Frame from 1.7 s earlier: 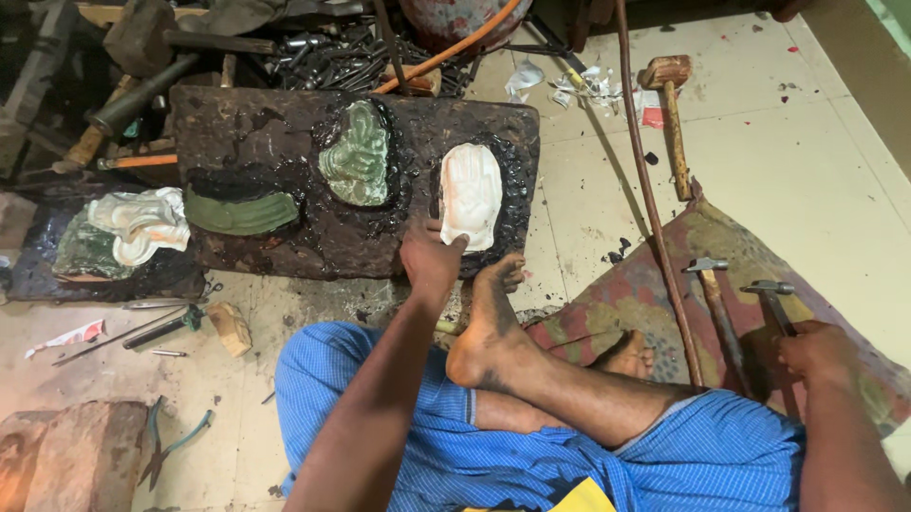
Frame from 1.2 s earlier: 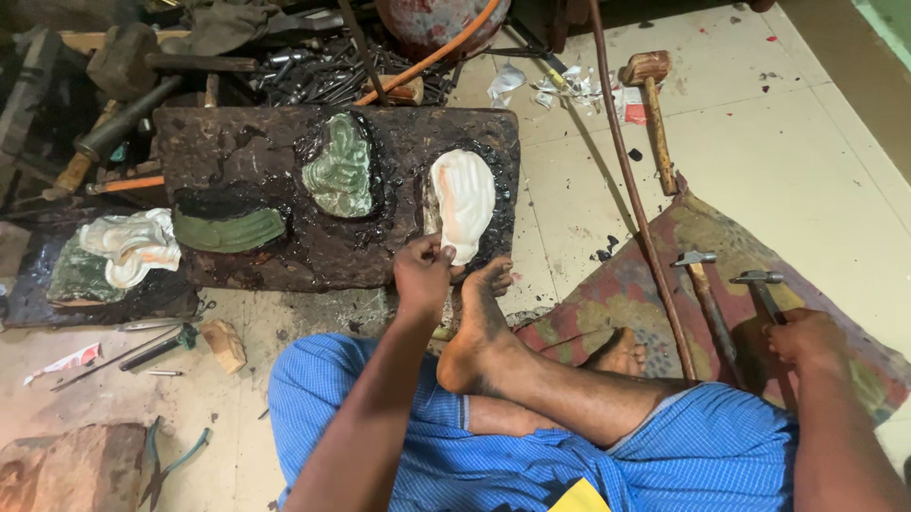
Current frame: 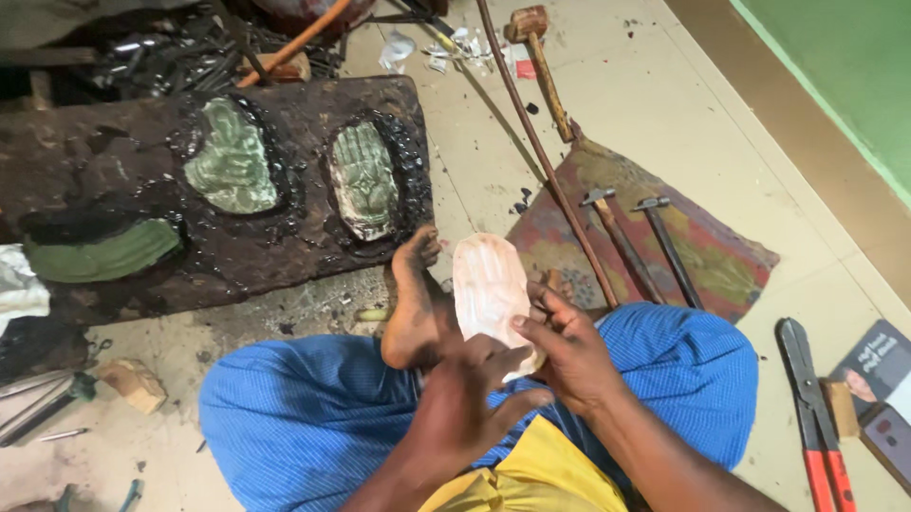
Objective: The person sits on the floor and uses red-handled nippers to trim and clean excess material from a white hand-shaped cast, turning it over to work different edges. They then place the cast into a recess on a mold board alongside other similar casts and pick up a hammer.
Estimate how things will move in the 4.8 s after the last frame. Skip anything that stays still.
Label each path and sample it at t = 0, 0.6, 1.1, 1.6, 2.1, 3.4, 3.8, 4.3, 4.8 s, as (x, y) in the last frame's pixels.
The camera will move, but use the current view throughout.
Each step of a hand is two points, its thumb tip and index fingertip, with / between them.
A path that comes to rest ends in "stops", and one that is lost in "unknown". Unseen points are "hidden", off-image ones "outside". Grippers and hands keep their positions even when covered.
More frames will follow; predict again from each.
white hand-shaped cast: (494, 303) (478, 353) (464, 328) (469, 349) (490, 386) (508, 402) (507, 404) (496, 403) (496, 417)
red-handled nippers: hidden hidden (676, 504) (740, 485) (586, 437) (585, 447) (580, 444) (570, 445) (565, 439)
left hand: (533, 397)/(520, 357) (436, 315)/(425, 247) (420, 304)/(423, 280) (433, 315)/(432, 268) (456, 337)/(472, 293) (475, 355)/(477, 336) (472, 358)/(468, 332) (465, 360)/(466, 332) (469, 371)/(472, 344)
right hand: (516, 324)/(510, 287) (544, 361)/(544, 320) (699, 496)/(705, 472) (716, 474)/(736, 428) (568, 493)/(544, 412) (556, 489)/(537, 412) (546, 481)/(535, 392) (548, 478)/(536, 398) (541, 484)/(538, 394)

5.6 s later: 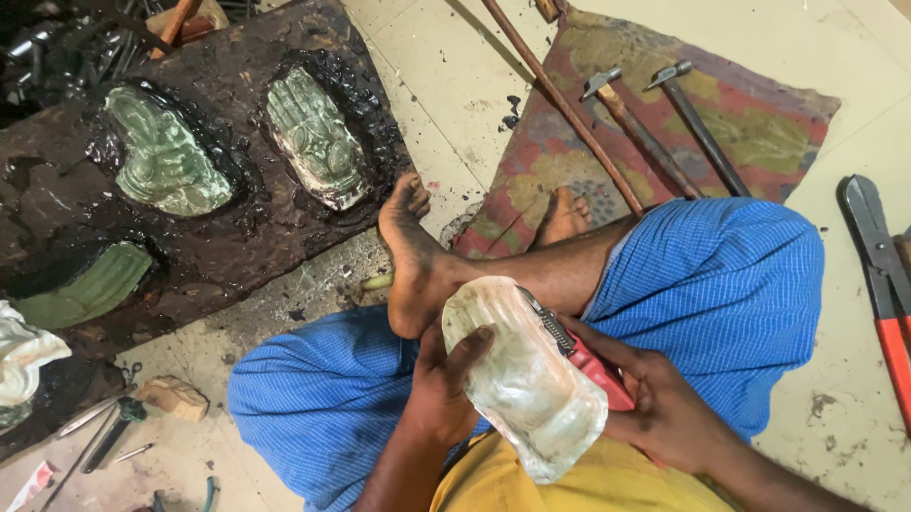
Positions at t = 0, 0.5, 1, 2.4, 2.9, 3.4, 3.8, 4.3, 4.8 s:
white hand-shaped cast: (522, 378) (514, 381) (519, 387) (513, 398) (508, 409) (500, 420) (501, 427) (499, 438) (499, 443)
red-handled nippers: (594, 368) (602, 365) (610, 361) (618, 354) (632, 356) (633, 361) (630, 368) (632, 372) (637, 376)
left hand: (485, 334)/(488, 303) (484, 338)/(486, 305) (483, 338)/(483, 306) (494, 351)/(503, 304) (504, 362)/(523, 306) (496, 371)/(519, 320) (496, 378)/(520, 335) (501, 391)/(525, 327) (506, 396)/(514, 330)
right hand: (577, 420)/(563, 325) (586, 416)/(570, 322) (610, 410)/(575, 315) (633, 404)/(575, 307) (634, 412)/(589, 308) (645, 406)/(589, 313) (646, 410)/(583, 321) (644, 415)/(578, 326) (646, 418)/(575, 326)

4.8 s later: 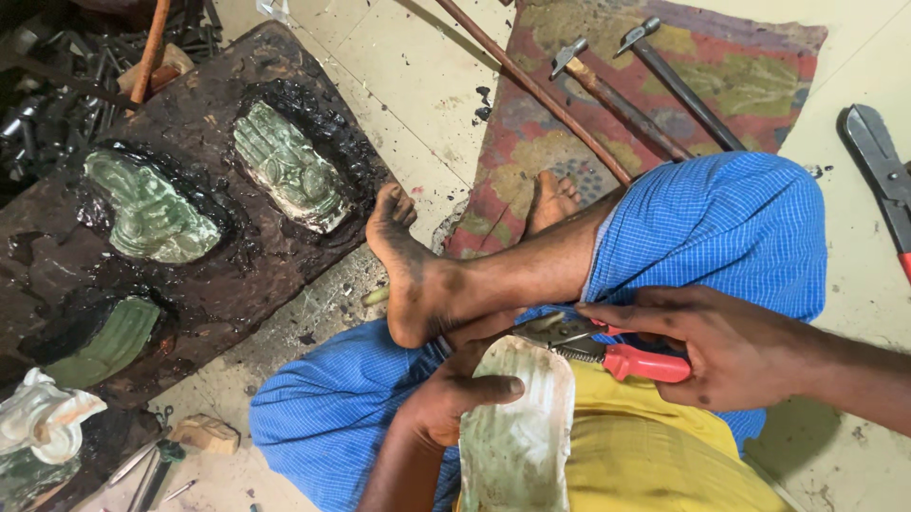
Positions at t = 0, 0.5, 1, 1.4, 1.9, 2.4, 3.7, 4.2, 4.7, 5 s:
white hand-shaped cast: (515, 437) (493, 420) (405, 382) (376, 417) (413, 396) (271, 209) (285, 145) (262, 155) (280, 146) (281, 149)
red-handled nippers: (631, 354) (681, 286) (744, 241) stops
thin curled white trimming: (541, 293) (554, 286) (556, 283) (544, 221) hidden hidden hidden hidden hidden hidden
left hand: (513, 389)/(517, 321) (477, 365)/(498, 326) (339, 343)/(385, 288) (328, 389)/(358, 338) (428, 387)/(373, 335) (352, 206)/(214, 190) (330, 168)/(286, 141) (306, 202)/(247, 187) (318, 185)/(264, 174) (316, 185)/(265, 174)
right hand: (659, 391)/(574, 309) (691, 348)/(656, 231) (591, 313)/(574, 287) (556, 270)/(552, 263) (465, 111)/(465, 72) (484, 250)/(472, 231) (485, 242)/(476, 228) (506, 237)/(499, 226) (526, 238)/(522, 226) (528, 234)/(526, 226)

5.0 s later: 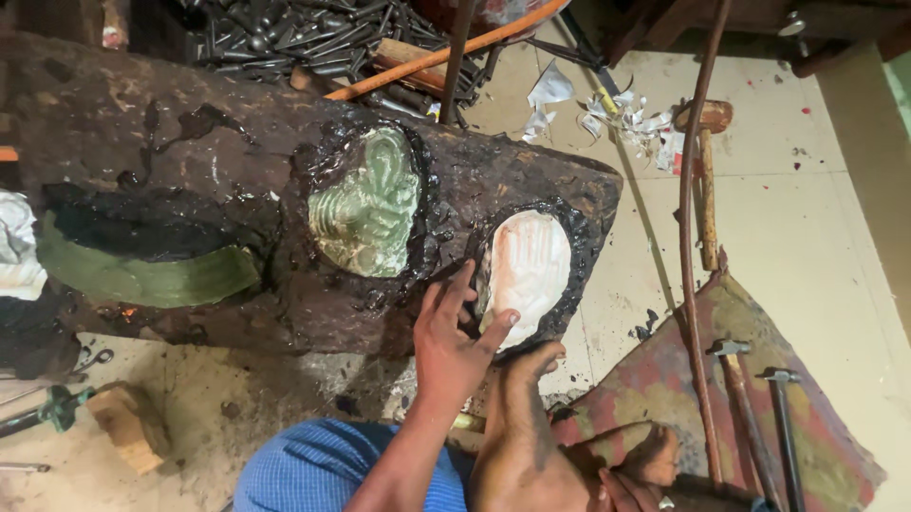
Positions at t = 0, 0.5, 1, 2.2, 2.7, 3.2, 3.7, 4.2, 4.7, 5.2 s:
white hand-shaped cast: (527, 279) (523, 276) (530, 272) (526, 276) (526, 278) (516, 284) (516, 284) (516, 290) (506, 278) (510, 277)
left hand: (512, 318)/(469, 264) (472, 303)/(475, 275) (472, 315)/(493, 282) (482, 309)/(485, 279) (472, 311)/(473, 276) (452, 332)/(450, 293) (441, 290)/(432, 276) (490, 294)/(506, 187) (505, 304)/(451, 240) (509, 302)/(453, 248)
right hand: (600, 469)/(602, 460) (531, 322)/(591, 274) (503, 310)/(593, 260) (506, 313)/(547, 255) (537, 363)/(578, 298) outside outside outside stops

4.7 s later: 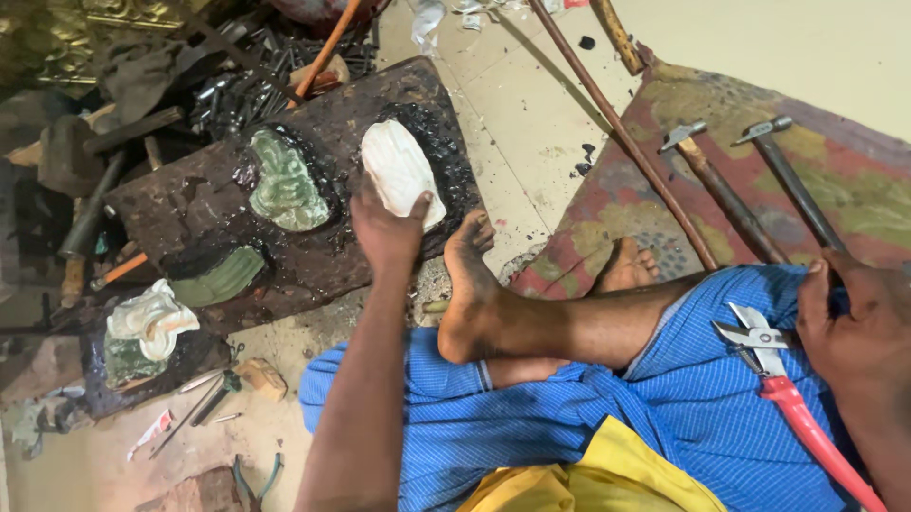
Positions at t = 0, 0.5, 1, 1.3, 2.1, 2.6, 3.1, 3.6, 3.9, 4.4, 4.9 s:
red-handled nippers: (790, 387) (790, 387) (790, 387) (790, 387) (831, 390) outside outside hidden hidden hidden hidden
black-handled hammer: (800, 196) (800, 196) (800, 196) (800, 196) (800, 196) (800, 196) (802, 193) (781, 104) (488, 154) (458, 173) (451, 174)
left hand: (428, 196)/(354, 171) (430, 193)/(364, 175) (433, 195)/(365, 183) (434, 197)/(370, 183) (390, 293)/(361, 274) (391, 321)/(384, 308) (410, 314)/(405, 304) (427, 261)/(364, 232) (432, 193)/(352, 135) (438, 194)/(371, 135) (441, 194)/(373, 135)
right hand: (820, 277)/(831, 269) (826, 276)/(837, 266) (831, 276)/(840, 266) (831, 276)/(842, 273) (744, 381)/(794, 321) outside (809, 212)/(830, 189) (792, 138)/(793, 108) (528, 181)/(519, 152) (499, 188)/(476, 154) (490, 195)/(456, 169)

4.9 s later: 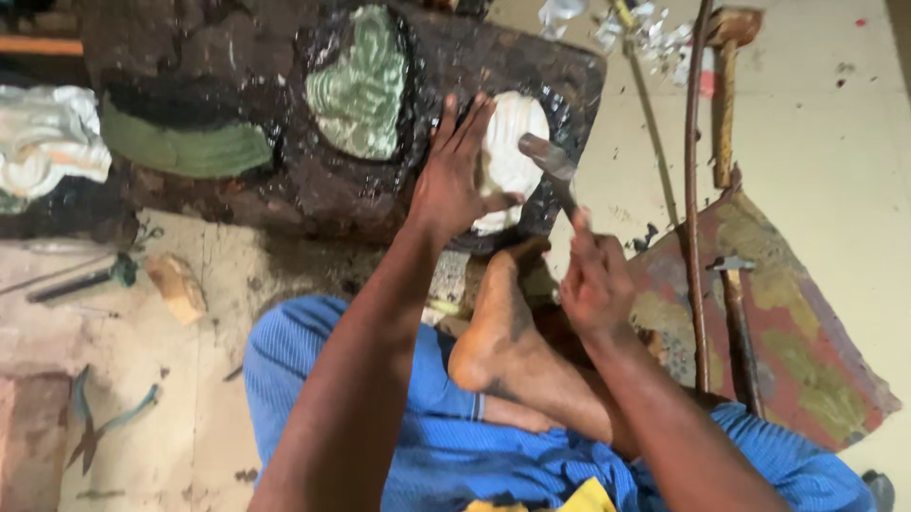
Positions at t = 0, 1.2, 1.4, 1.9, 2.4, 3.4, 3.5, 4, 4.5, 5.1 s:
black-handled hammer: (572, 208) (540, 192) (558, 196) (631, 238) (556, 244) (497, 230) (501, 230) (544, 213) (562, 243) (558, 234)
left hand: (515, 205)/(487, 103) (521, 202)/(491, 98) (524, 204)/(492, 99) (510, 216)/(461, 127) (498, 229)/(456, 173) (505, 222)/(474, 174) (506, 222)/(477, 173) (503, 223)/(472, 173) (496, 226)/(467, 179) (494, 228)/(464, 179)
right hand: (576, 240)/(576, 204) (577, 240)/(564, 206) (601, 236)/(600, 202) (643, 260)/(659, 237) (603, 266)/(608, 235) (582, 261)/(542, 208) (584, 268)/(540, 214) (599, 244)/(578, 210) (587, 253)/(575, 226) (575, 250)/(571, 223)

